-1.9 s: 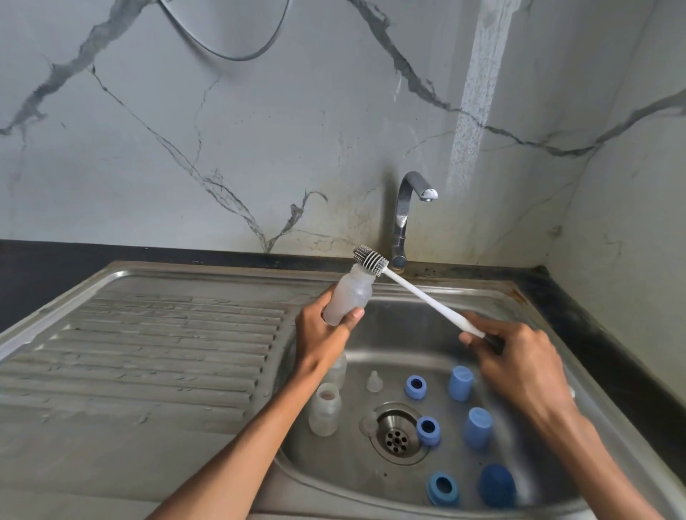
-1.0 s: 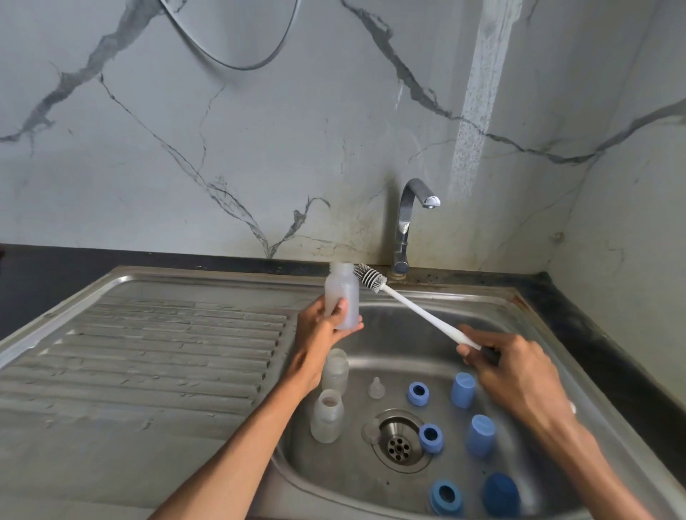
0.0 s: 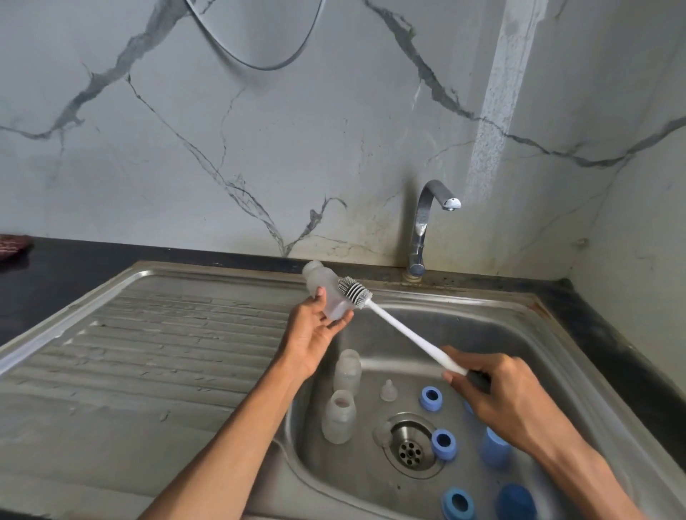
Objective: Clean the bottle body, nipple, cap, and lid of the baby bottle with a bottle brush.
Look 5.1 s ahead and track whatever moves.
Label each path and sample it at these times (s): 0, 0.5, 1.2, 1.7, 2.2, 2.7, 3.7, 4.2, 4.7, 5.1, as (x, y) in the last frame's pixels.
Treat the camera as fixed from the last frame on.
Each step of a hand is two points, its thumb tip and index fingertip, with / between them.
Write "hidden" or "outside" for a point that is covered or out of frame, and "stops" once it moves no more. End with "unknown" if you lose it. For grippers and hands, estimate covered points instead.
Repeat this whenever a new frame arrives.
white long-handled bottle brush: (446, 360) (441, 368) (443, 369) (439, 372) (446, 379) (451, 381) (456, 382) (455, 383) (451, 380) (449, 374)
translucent baby bottle body: (327, 289) (321, 293) (330, 295) (320, 297) (324, 295) (336, 301) (356, 303) (352, 303) (353, 307) (372, 314)
left hand: (329, 289)/(337, 291) (329, 290)/(332, 291) (332, 293)/(337, 291) (328, 295)/(329, 292) (336, 296)/(335, 292) (343, 296)/(344, 298) (354, 300)/(359, 304) (354, 301)/(356, 303) (361, 305)/(360, 308) (379, 311)/(377, 312)
right hand: (448, 378)/(438, 348) (441, 385)/(433, 353) (443, 384)/(433, 359) (443, 393)/(429, 374) (442, 395)/(431, 382) (457, 398)/(444, 388) (452, 402)/(442, 378) (453, 402)/(443, 375) (451, 401)/(440, 375) (447, 398)/(441, 368)

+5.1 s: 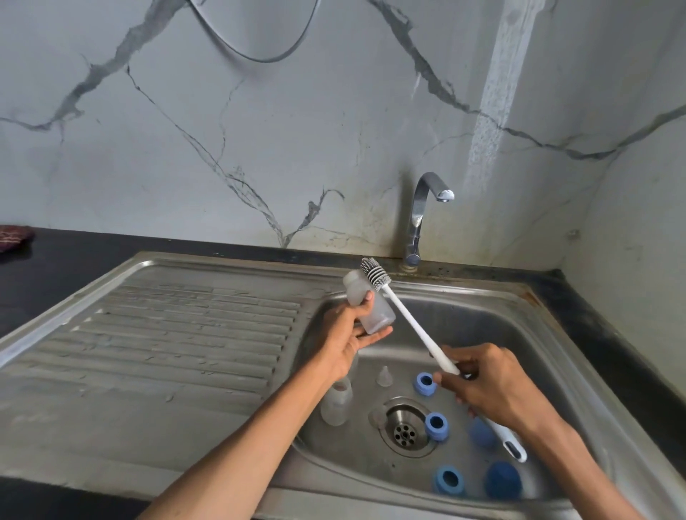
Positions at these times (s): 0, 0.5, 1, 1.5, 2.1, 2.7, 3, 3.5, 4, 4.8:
white long-handled bottle brush: (441, 358) (438, 360) (439, 358) (440, 360) (437, 366) (440, 371) (450, 364) (463, 364) stops
translucent baby bottle body: (368, 302) (363, 298) (371, 301) (356, 295) (349, 293) (332, 287) (331, 283) (348, 285) (346, 286) (357, 285)
left hand: (375, 299)/(372, 300) (358, 298)/(367, 298) (379, 304)/(375, 298) (363, 286)/(363, 288) (346, 293)/(351, 289) (333, 283)/(337, 285) (332, 279)/(335, 279) (360, 294)/(349, 274) (356, 294)/(348, 278) (365, 294)/(357, 272)
right hand: (438, 380)/(433, 353) (431, 379)/(425, 356) (433, 380)/(428, 354) (438, 383)/(431, 359) (432, 384)/(425, 363) (442, 390)/(426, 367) (447, 375)/(437, 357) (448, 367)/(440, 348) (450, 366)/(443, 345) (453, 364)/(445, 345)

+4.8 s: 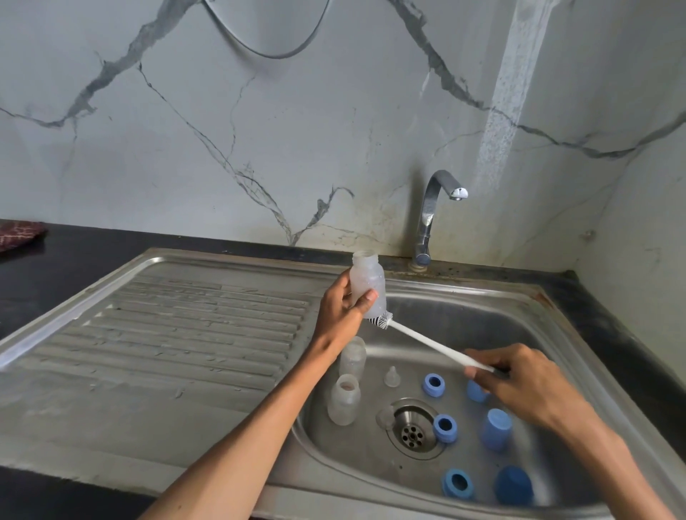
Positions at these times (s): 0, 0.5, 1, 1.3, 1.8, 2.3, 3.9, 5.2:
white long-handled bottle brush: (478, 365) (463, 374) (484, 363) (483, 337) (477, 337) (486, 335) (484, 366) (496, 358)
translucent baby bottle body: (368, 284) (362, 284) (360, 282) (366, 292) (379, 303) (372, 290) hidden (340, 433)
left hand: (375, 293)/(367, 271) (371, 291)/(364, 268) (372, 292)/(360, 269) (377, 306)/(366, 277) (389, 316)/(379, 287) (383, 306)/(375, 277) (335, 448)/(347, 417) (362, 320)/(361, 310)
right hand: (466, 366)/(457, 346) (447, 378)/(438, 359) (474, 361)/(465, 349) (474, 347)/(471, 323) (473, 349)/(473, 320) (480, 347)/(478, 318) (475, 370)/(467, 355) (499, 369)/(487, 349)

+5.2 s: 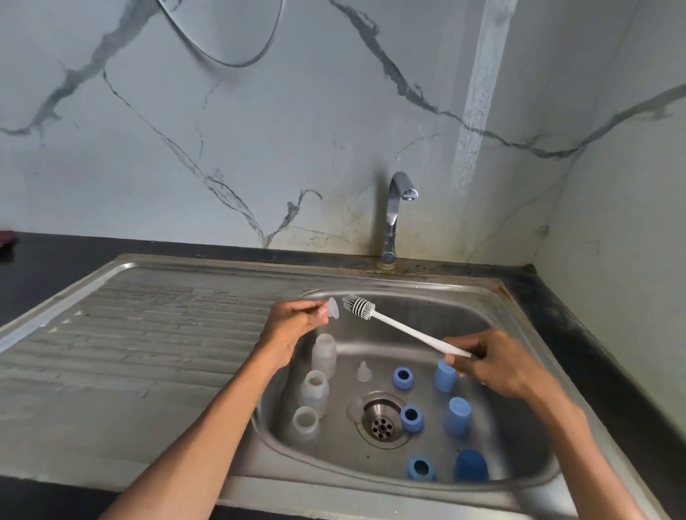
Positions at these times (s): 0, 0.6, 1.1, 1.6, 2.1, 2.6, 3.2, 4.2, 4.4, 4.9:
white long-handled bottle brush: (446, 347) (428, 354) (442, 347) (451, 330) (422, 352) (420, 335) (424, 336) (432, 335) (423, 337) (431, 342)
clear silicone bottle nipple: (330, 309) (334, 304) (338, 309) (341, 307) (331, 293) (340, 294) (326, 292) (334, 282) (322, 282) (333, 288)
left hand: (325, 316)/(325, 307) (328, 312)/(328, 298) (333, 316)/(332, 304) (332, 310)/(335, 300) (322, 295)/(322, 286) (347, 303)/(350, 294) (325, 297)/(335, 301) (335, 292)/(343, 274) (330, 284)/(329, 275) (334, 292)/(336, 291)
right hand: (448, 357)/(439, 339) (434, 354)/(422, 371) (439, 354)/(429, 352) (452, 337)/(446, 316) (421, 340)/(413, 364) (414, 334)/(411, 327) (413, 338)/(415, 322) (424, 335)/(423, 331) (416, 339)/(415, 336) (412, 339)/(417, 320)

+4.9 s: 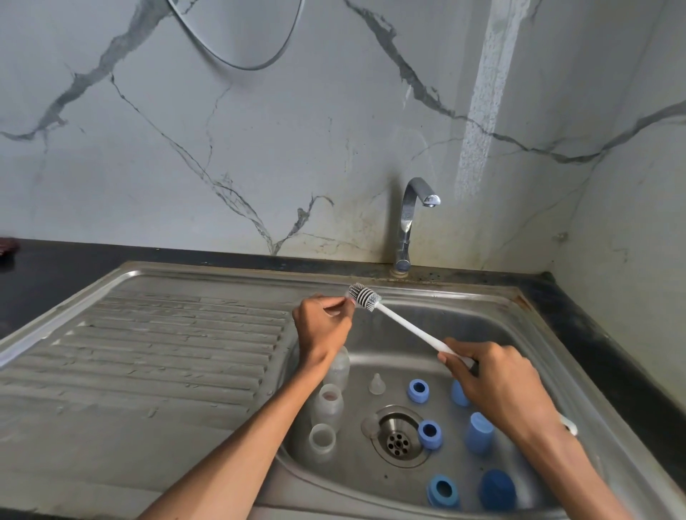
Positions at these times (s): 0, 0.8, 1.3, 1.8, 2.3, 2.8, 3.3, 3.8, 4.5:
white long-handled bottle brush: (458, 357) (451, 360) (454, 358) (463, 356) (463, 354) (485, 356) (485, 356) (477, 367) (473, 369)
clear silicone bottle nipple: (349, 298) (342, 296) (374, 303) (339, 294) (358, 304) (362, 301) (381, 340) hidden hidden
left hand: (351, 303)/(353, 302) (339, 302)/(338, 302) (382, 320)/(377, 312) (339, 304)/(336, 302) (359, 303)/(358, 300) (369, 309)/(360, 307) (393, 346)/(392, 336) (372, 468)/(377, 448) (388, 491)/(392, 461)
right hand: (439, 354)/(441, 334) (438, 358)/(437, 343) (436, 355)/(437, 343) (444, 353)/(444, 335) (444, 349)/(447, 332) (464, 346)/(468, 332) (465, 349)/(465, 340) (462, 364)/(460, 359) (457, 365)/(457, 360)

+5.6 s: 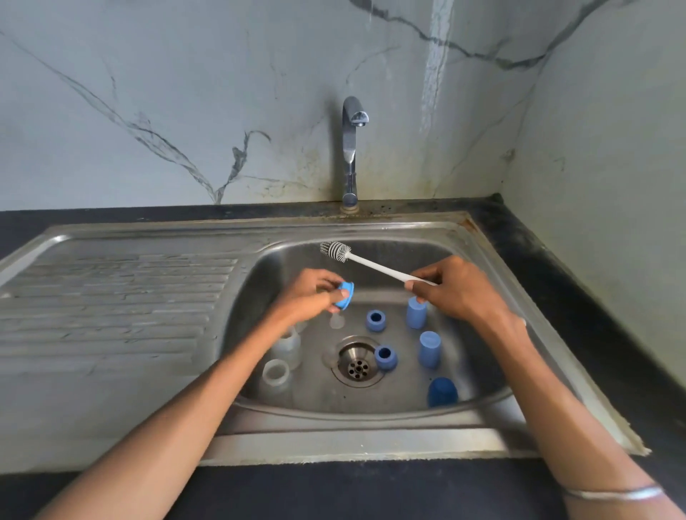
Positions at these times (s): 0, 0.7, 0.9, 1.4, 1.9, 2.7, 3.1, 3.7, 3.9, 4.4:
white long-handled bottle brush: (420, 282) (417, 280) (413, 281) (412, 282) (412, 284) (399, 279) (400, 279) (397, 277) (390, 279) (393, 282)
teal-blue bottle screw ring: (344, 295) (310, 259) (306, 255) (301, 255) (302, 253) (296, 246) (302, 244) (299, 239) (285, 234) (287, 237)
left hand: (344, 296)/(342, 285) (301, 257)/(312, 252) (298, 254)/(308, 243) (293, 253)/(309, 236) (293, 252)/(306, 234) (293, 246)/(297, 237) (305, 246)/(306, 234) (302, 241)/(295, 224) (290, 236)/(290, 227) (285, 230)/(294, 229)
right hand: (409, 282)/(406, 277) (407, 281)/(408, 268) (407, 284)/(403, 268) (403, 282)/(398, 268) (405, 284)/(400, 270) (390, 275)/(386, 264) (388, 276)/(385, 266) (387, 277)/(385, 264) (382, 281)/(378, 267) (383, 283)/(380, 270)

